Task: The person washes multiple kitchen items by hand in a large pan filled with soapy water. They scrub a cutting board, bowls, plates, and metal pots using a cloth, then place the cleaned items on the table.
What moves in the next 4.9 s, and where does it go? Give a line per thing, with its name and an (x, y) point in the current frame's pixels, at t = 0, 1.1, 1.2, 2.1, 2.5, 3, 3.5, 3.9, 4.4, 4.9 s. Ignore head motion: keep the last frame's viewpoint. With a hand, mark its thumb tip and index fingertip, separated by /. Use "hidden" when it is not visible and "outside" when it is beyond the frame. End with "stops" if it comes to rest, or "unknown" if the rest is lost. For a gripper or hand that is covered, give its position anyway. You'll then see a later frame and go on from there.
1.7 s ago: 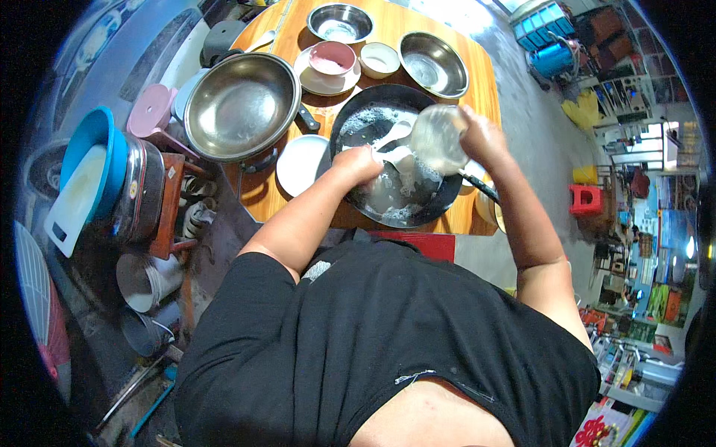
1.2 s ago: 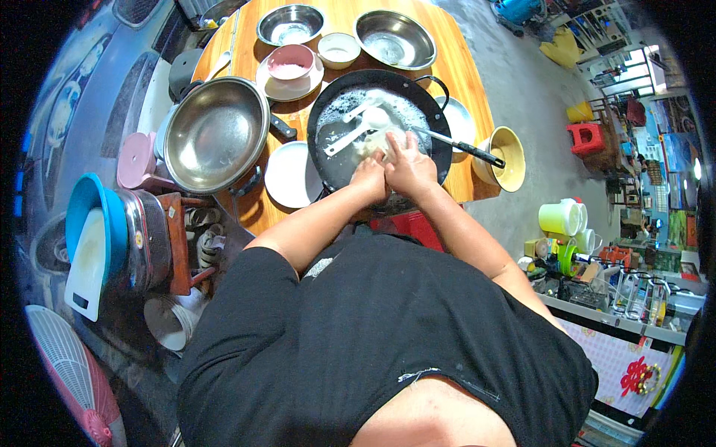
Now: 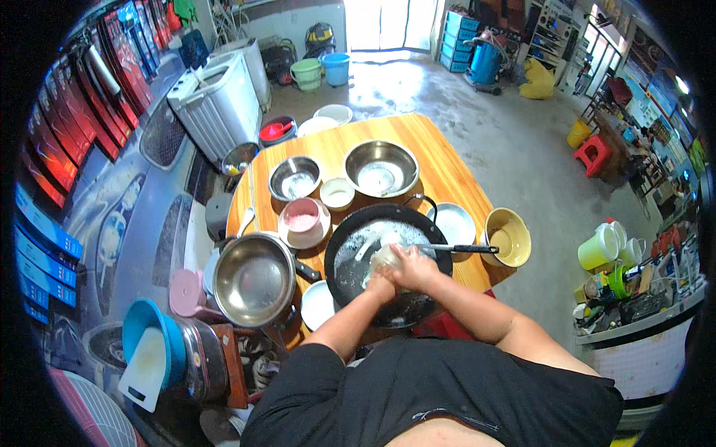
clear plastic container: (387, 263) (402, 273) (399, 272) (397, 274) (393, 271) (402, 267) (400, 267) (404, 249) (397, 262) (388, 239)
white dishcloth: (381, 263) (385, 296) (396, 292) (403, 271) (393, 267) (397, 271) (401, 276) (400, 260) (388, 254) (386, 251)
left hand: (398, 281)/(401, 265) (383, 285)/(380, 282) (391, 282)/(389, 278) (410, 275)/(404, 261) (392, 294)/(406, 276) (404, 270)/(408, 270) (405, 285)/(404, 272) (405, 262)/(374, 254) (388, 258)/(377, 234) (387, 258)/(386, 259)
right hand: (394, 274)/(396, 246) (422, 272)/(417, 244) (415, 277)/(420, 248) (407, 270)/(416, 255) (409, 274)/(410, 256) (404, 272)/(412, 250) (421, 268)/(416, 248) (418, 257)/(427, 231) (413, 260)/(401, 238) (401, 262)/(410, 225)

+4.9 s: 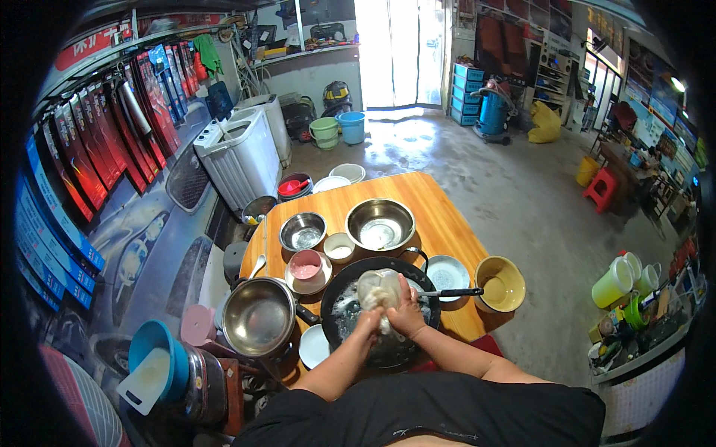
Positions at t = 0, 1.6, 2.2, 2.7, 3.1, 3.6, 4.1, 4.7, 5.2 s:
clear plastic container: (378, 287) (386, 289) (359, 274) (335, 294) (362, 286) (385, 289) (366, 261) (406, 244) (447, 230)
white dishcloth: (380, 299) hidden (364, 333) (373, 319) (377, 294) (395, 273) (380, 304) (397, 328) (377, 330)
left hand: (381, 305)/(381, 307) (388, 312)/(386, 322) (361, 303)/(368, 294) (350, 316)/(353, 297) (382, 306)/(386, 291) (376, 324)/(389, 313) (373, 292)/(373, 279) (391, 304)/(397, 278) (384, 351)/(379, 328)
right hand: (391, 308)/(399, 275) (411, 298)/(409, 270) (368, 347)/(367, 320) (379, 323)/(377, 314) (373, 307)/(380, 286) (393, 265)/(380, 270) (378, 302)/(375, 299) (428, 242)/(427, 242) (455, 234)/(458, 242)

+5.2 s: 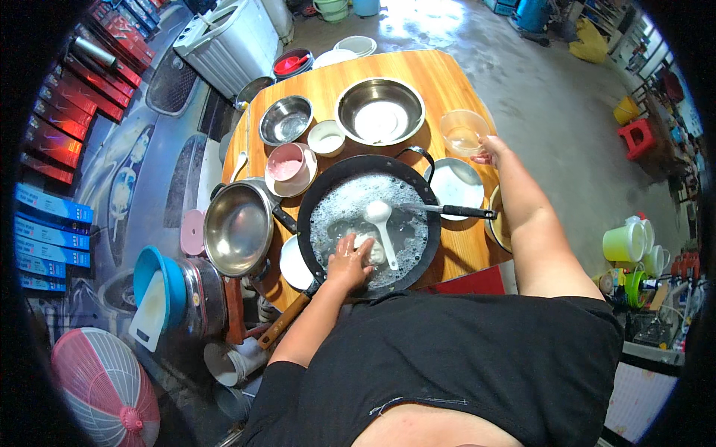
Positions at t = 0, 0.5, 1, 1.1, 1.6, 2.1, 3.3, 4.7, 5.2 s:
clear plastic container: (464, 132) (449, 123) stops
white dishcloth: (365, 245) (360, 238) (361, 238) (361, 238) (342, 230) (374, 226) (349, 218) hidden (364, 252)
shallow white bowl: (456, 188) (455, 187) (453, 153) (463, 143) (390, 241) (378, 262) (380, 237) (381, 241) (375, 251)
left hand: (371, 270)/(368, 241) (358, 257)/(347, 236) (357, 256)/(348, 235) (357, 254)/(347, 235) (345, 243)/(335, 227) (364, 242)/(374, 218) (360, 228)/(342, 188) (368, 216)/(374, 200) (358, 226)/(357, 221)
right hand: (475, 135)/(478, 144) (455, 176)/(462, 172) (470, 134)/(474, 133) (482, 120)/(488, 117) (415, 189)/(414, 187) (385, 235)/(387, 235) (391, 215)/(391, 195) (395, 217)/(387, 203) (400, 206)/(404, 198)

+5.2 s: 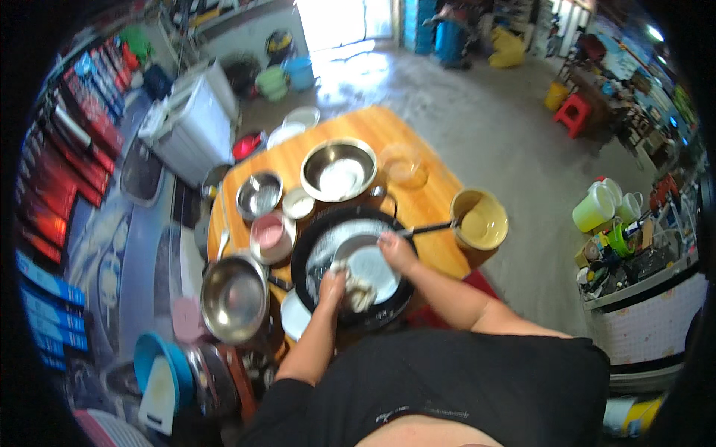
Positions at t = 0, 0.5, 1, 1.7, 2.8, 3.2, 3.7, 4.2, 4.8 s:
white dishcloth: (357, 293) (345, 293) (328, 299) (340, 308) (378, 254) (358, 285) (361, 284) (365, 283) (368, 283)
shallow white bowl: (368, 269) (363, 272) (354, 263) (310, 261) (354, 262) (320, 244) (377, 228) (427, 185) (411, 208)
left hand: (345, 271)/(343, 269) (331, 281)/(330, 266) (369, 297)/(365, 281) (326, 274)/(325, 269) (367, 284)/(365, 282) (324, 253)/(326, 248) (387, 268)/(389, 254) (375, 312)/(372, 290) (368, 300)/(365, 294)
right hand: (377, 244)/(379, 237) (375, 248)/(381, 242) (374, 242)/(368, 239) (345, 314)/(335, 289) (359, 233)/(358, 223) (358, 272)/(359, 270) (405, 216)/(395, 201) (446, 171)/(438, 160) (394, 175)/(401, 175)

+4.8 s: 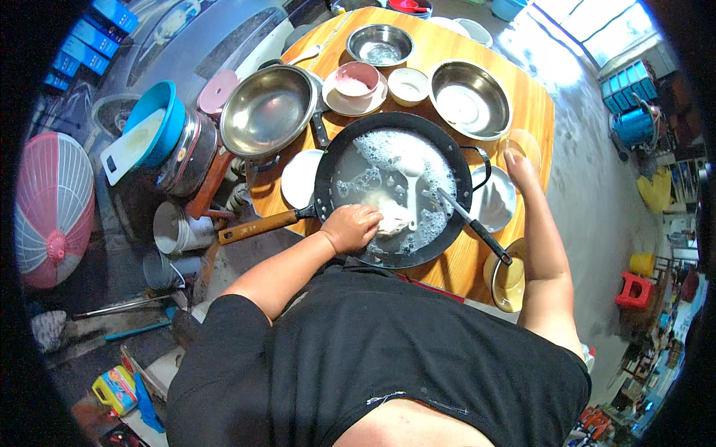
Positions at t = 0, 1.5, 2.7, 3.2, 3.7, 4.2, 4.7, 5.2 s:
white dishcloth: (390, 217) (386, 176) (374, 172) (417, 212) (412, 142) (437, 151) (408, 190) (401, 164)
large steel basin: (470, 99) (381, 189) (399, 190) (401, 178) (412, 198) (417, 196) (446, 147) (407, 217)
left hand: (374, 227)/(378, 219) (379, 198)/(387, 180) (385, 207)/(391, 195) (421, 217)/(416, 188) (401, 151)/(415, 107) (420, 141)/(441, 132) (414, 189)/(418, 176) (383, 160)/(403, 131)
right hand: (506, 157)/(510, 164) (440, 224)/(453, 212) (421, 227)/(461, 205) (434, 221)/(468, 197) (459, 235)/(467, 210) (474, 200)/(478, 177) (439, 208)/(440, 205) (435, 254)/(470, 224)

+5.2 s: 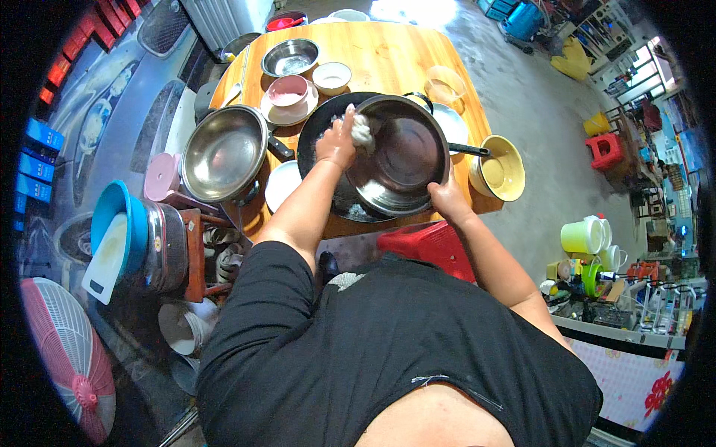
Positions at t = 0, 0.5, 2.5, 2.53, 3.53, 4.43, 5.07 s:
white dishcloth: (361, 133) (346, 182) (388, 154) (394, 151) (397, 142) (383, 77) hidden
large steel basin: (396, 155) (382, 155) (354, 124) (358, 125) (371, 90) (361, 113) (402, 144)
left hand: (345, 140)/(349, 109) (342, 185)/(335, 167) (347, 152)/(361, 127) (353, 153)/(366, 128) (336, 156)/(350, 118) (350, 172)/(364, 135) (346, 178)/(346, 178)
right hand: (430, 183)/(441, 146) (418, 173)/(431, 140) (382, 165)/(378, 154) (389, 164)/(385, 150) (404, 112)/(389, 110) (388, 89)/(391, 81) (457, 118)/(429, 121)

